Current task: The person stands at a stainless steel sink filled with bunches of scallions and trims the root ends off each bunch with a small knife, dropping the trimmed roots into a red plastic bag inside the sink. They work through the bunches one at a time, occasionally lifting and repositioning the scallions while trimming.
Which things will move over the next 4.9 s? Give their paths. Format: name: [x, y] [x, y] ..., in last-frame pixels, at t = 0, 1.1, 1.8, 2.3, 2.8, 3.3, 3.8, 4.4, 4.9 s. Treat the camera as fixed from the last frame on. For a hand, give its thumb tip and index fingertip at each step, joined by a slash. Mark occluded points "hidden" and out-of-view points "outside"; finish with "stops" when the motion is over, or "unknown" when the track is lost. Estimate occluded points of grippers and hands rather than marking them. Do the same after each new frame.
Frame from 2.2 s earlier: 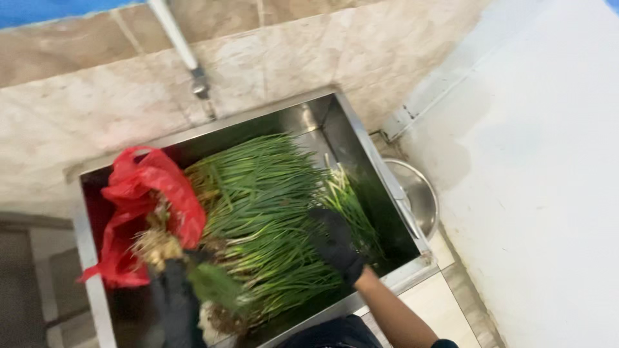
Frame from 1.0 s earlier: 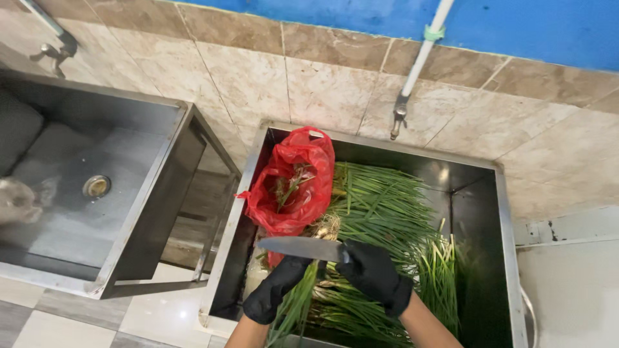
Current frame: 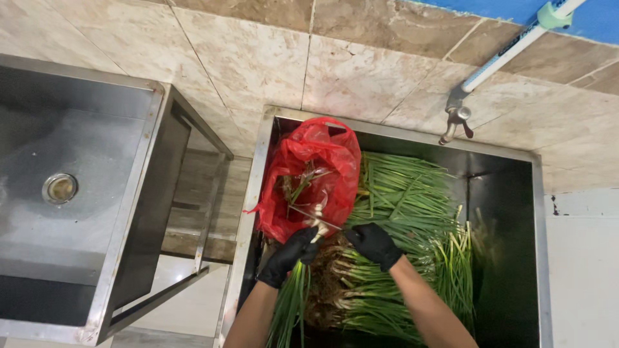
steel kitchen knife: [323, 221] [322, 198] [563, 314] [563, 308] [549, 317] stops
bunch of scallions: [300, 266] [255, 256] [286, 254] [316, 297] [384, 331] [275, 273] [212, 252] outside outside
left hand: [318, 226]/[322, 235] [302, 227]/[300, 227] [297, 249]/[289, 241] [326, 291]/[318, 277] [399, 295]/[402, 275] [333, 262]/[332, 257] [232, 240]/[234, 217] [117, 313]/[145, 308] outside
right hand: [344, 232]/[351, 237] [339, 213]/[354, 235] [561, 329]/[571, 323] [571, 325]/[571, 319] [491, 304]/[496, 293] [361, 261]/[356, 250] [304, 191]/[331, 172] outside outside

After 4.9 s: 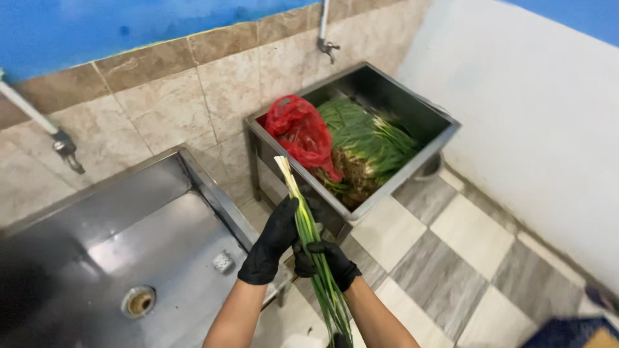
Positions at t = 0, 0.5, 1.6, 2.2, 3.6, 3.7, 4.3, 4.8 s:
bunch of scallions: [309, 237] [229, 271] [226, 286] [262, 266] [362, 107] [357, 106] [348, 106] [343, 125]
left hand: [293, 199]/[306, 197] [229, 241]/[242, 234] [233, 256]/[244, 255] [283, 244]/[288, 240] [364, 89]/[362, 98] [355, 89]/[354, 95] [342, 91]/[342, 95] [342, 111]/[340, 115]
right hand: [311, 245]/[299, 251] [231, 285]/[229, 273] [254, 280]/[246, 272] [283, 234]/[281, 234] [360, 78]/[352, 82] [356, 79]/[349, 85] [359, 84]/[350, 84] [339, 78]/[342, 85]

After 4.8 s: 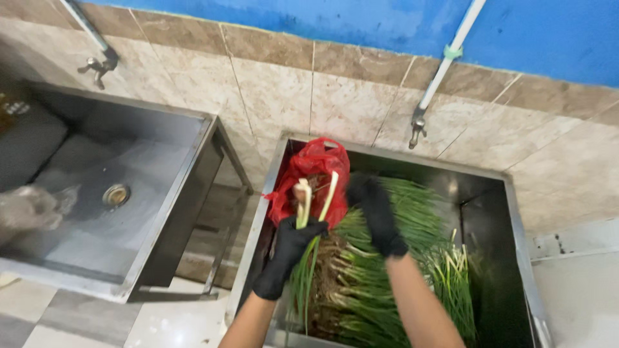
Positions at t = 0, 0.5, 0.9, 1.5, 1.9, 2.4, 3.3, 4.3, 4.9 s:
bunch of scallions: [306, 242] [333, 238] [332, 231] [329, 231] [328, 220] [321, 217] [303, 217] [254, 278] [288, 237]
left hand: [324, 225]/[320, 225] [350, 233]/[352, 227] [349, 216]/[346, 205] [344, 220]/[347, 210] [340, 206]/[344, 196] [328, 198]/[330, 196] [319, 202]/[321, 204] [262, 259]/[266, 262] [291, 216]/[296, 223]
right hand: [355, 184]/[353, 195] [368, 226]/[364, 226] [443, 241]/[448, 235] [358, 210]/[356, 210] [351, 193]/[349, 188] [368, 177]/[366, 171] [354, 173]/[355, 169] [310, 199]/[313, 200] [312, 190]/[305, 196]

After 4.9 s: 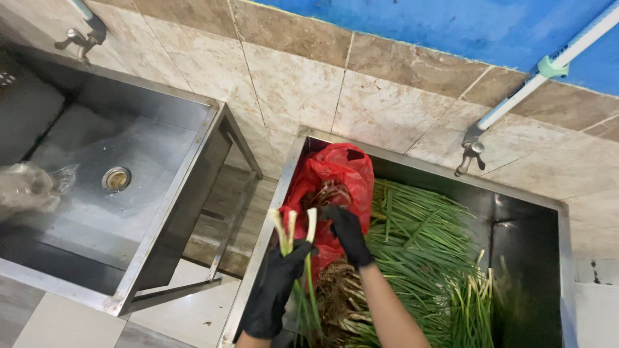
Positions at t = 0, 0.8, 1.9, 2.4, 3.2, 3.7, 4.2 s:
bunch of scallions: [300, 271] [310, 268] [342, 253] [358, 236] [359, 251] [369, 271] [353, 292]
left hand: [305, 246]/[311, 252] [307, 227]/[316, 230] [354, 234]/[362, 232] [376, 213]/[373, 218] [375, 229]/[383, 224] [390, 261]/[391, 261] [375, 276]/[377, 270]
right hand: [331, 208]/[321, 213] [496, 287]/[503, 274] [380, 204]/[372, 198] [387, 191]/[371, 191] [387, 269]/[381, 263] [407, 291]/[425, 273] [389, 261]/[389, 262]

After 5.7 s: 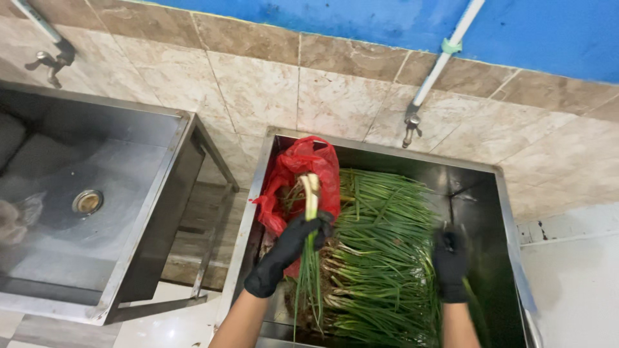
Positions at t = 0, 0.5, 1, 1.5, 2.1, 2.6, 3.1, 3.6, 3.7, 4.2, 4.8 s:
bunch of scallions: [309, 240] [303, 240] [264, 253] [293, 219] [312, 202] [321, 213] [319, 213] [278, 222] [269, 215] [257, 203] [261, 197]
left hand: [317, 220]/[329, 217] [312, 236]/[316, 240] [257, 224]/[273, 221] [284, 204]/[294, 194] [311, 168]/[316, 168] [325, 180]/[327, 185] [325, 202]/[331, 197] [274, 206]/[279, 206] [263, 202]/[268, 202] [232, 176]/[240, 176] [240, 175]/[243, 173]
right hand: [434, 231]/[440, 223] [348, 208]/[345, 207] [298, 185]/[301, 185] [303, 205]/[297, 202] [319, 194]/[317, 198] [340, 204]/[333, 207] [346, 197]/[343, 202] [353, 139]/[343, 141] [338, 141]/[331, 145] [317, 223]/[296, 235] [318, 259]/[308, 264]

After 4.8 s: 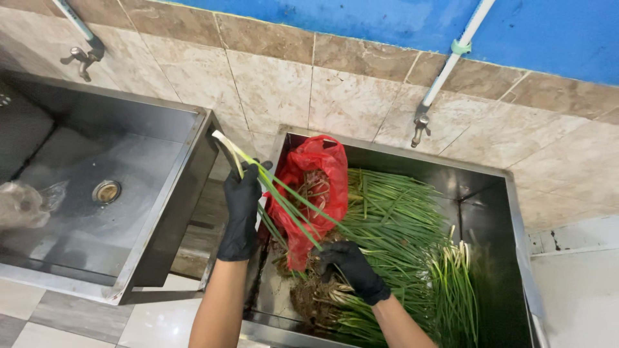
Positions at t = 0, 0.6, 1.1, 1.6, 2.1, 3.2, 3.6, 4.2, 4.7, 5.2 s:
bunch of scallions: [273, 189] [251, 217] [329, 225] [356, 234] [315, 239] [302, 204] [349, 228] hidden hidden hidden
bunch of scallions with roots: hidden hidden hidden hidden hidden hidden hidden [367, 263] [364, 266] [354, 233]
left hand: [254, 167]/[256, 165] [240, 204]/[242, 212] [323, 201]/[340, 194] [355, 240]/[362, 204] [329, 240]/[345, 221] [284, 185]/[289, 178] [329, 201]/[336, 197] [302, 301]/[307, 295] [326, 294]/[322, 279] [357, 243]/[357, 232]
right hand: [326, 251]/[316, 255] [326, 187]/[322, 185] [420, 258]/[421, 244] [365, 235]/[367, 234] [391, 208]/[380, 209] [338, 212]/[310, 221] [352, 246]/[344, 239] [370, 284]/[364, 267] [351, 267]/[354, 246] [370, 237]/[379, 217]

